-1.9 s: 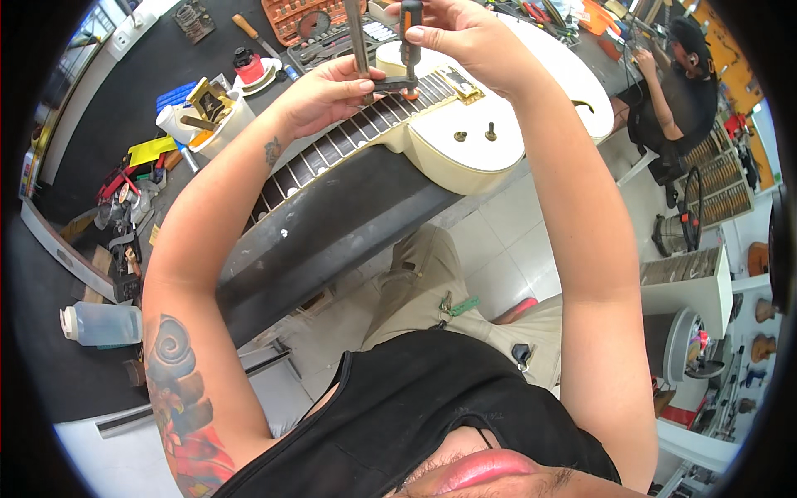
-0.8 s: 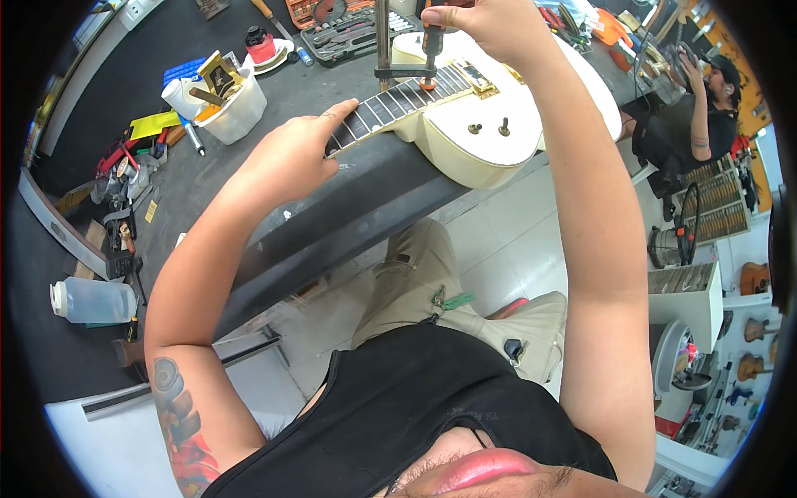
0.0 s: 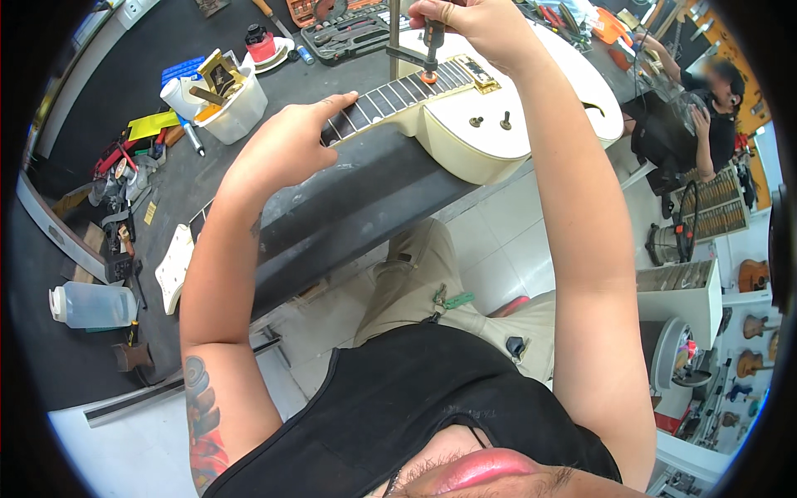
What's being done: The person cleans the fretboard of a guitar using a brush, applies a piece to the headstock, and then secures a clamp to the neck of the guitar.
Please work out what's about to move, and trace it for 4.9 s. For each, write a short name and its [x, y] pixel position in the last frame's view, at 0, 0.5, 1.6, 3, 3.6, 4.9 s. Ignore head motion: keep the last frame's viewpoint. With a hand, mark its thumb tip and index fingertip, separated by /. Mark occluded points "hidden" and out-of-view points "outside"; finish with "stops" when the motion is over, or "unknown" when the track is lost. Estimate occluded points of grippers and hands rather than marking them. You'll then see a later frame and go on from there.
metal bar clamp with black and orange handle: [416, 45] [419, 47] [415, 51] [418, 56] [408, 59] [410, 55]
left hand: [323, 154]/[351, 96] [407, 19]/[403, 15] [404, 15]/[418, 8] [399, 15]/[413, 8] [402, 13]/[412, 12] [399, 20]/[415, 13]
right hand: [415, 4]/outside [418, 11]/[414, 1] outside/[421, 5] outside/[413, 7] outside/[406, 10] outside/[415, 2]

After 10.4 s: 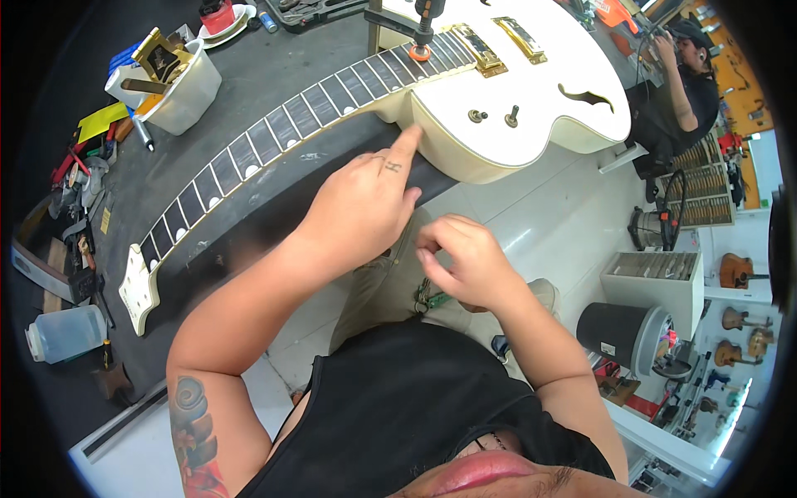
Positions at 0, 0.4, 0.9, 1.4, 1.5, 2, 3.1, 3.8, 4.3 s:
metal bar clamp with black and orange handle: [405, 19] [405, 19] [405, 19] [405, 19] [405, 19] [405, 19] [405, 19] [381, 4] outside
left hand: [419, 187]/[425, 131] [419, 181]/[414, 106] [424, 173]/[412, 116] [425, 173]/[413, 131] [427, 175]/[414, 131] [433, 177]/[417, 103] unknown
right hand: [429, 252]/[430, 244] [415, 214]/[419, 204] [418, 211]/[420, 203] [422, 215]/[420, 204] [422, 215]/[419, 204] [420, 222]/[417, 204] outside outside outside

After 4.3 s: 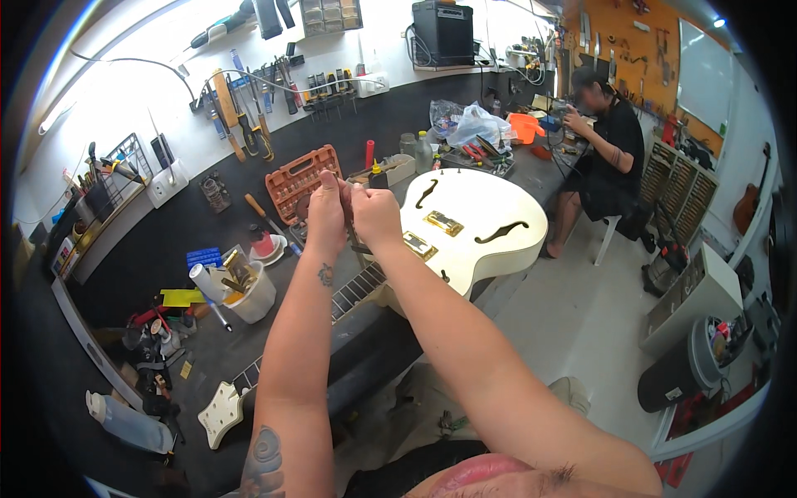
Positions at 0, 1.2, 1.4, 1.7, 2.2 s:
metal bar clamp with black and orange handle: [354, 234] [355, 230] [369, 235] stops
left hand: [322, 169]/[347, 190] [323, 165]/[346, 189] [321, 169]/[345, 193] [359, 221]/[355, 215] [373, 301]/[376, 271]
right hand: [358, 184]/[355, 207] [359, 185]/[357, 206] [376, 206]/[380, 207] [467, 313]/[469, 311] [450, 319]/[456, 290]

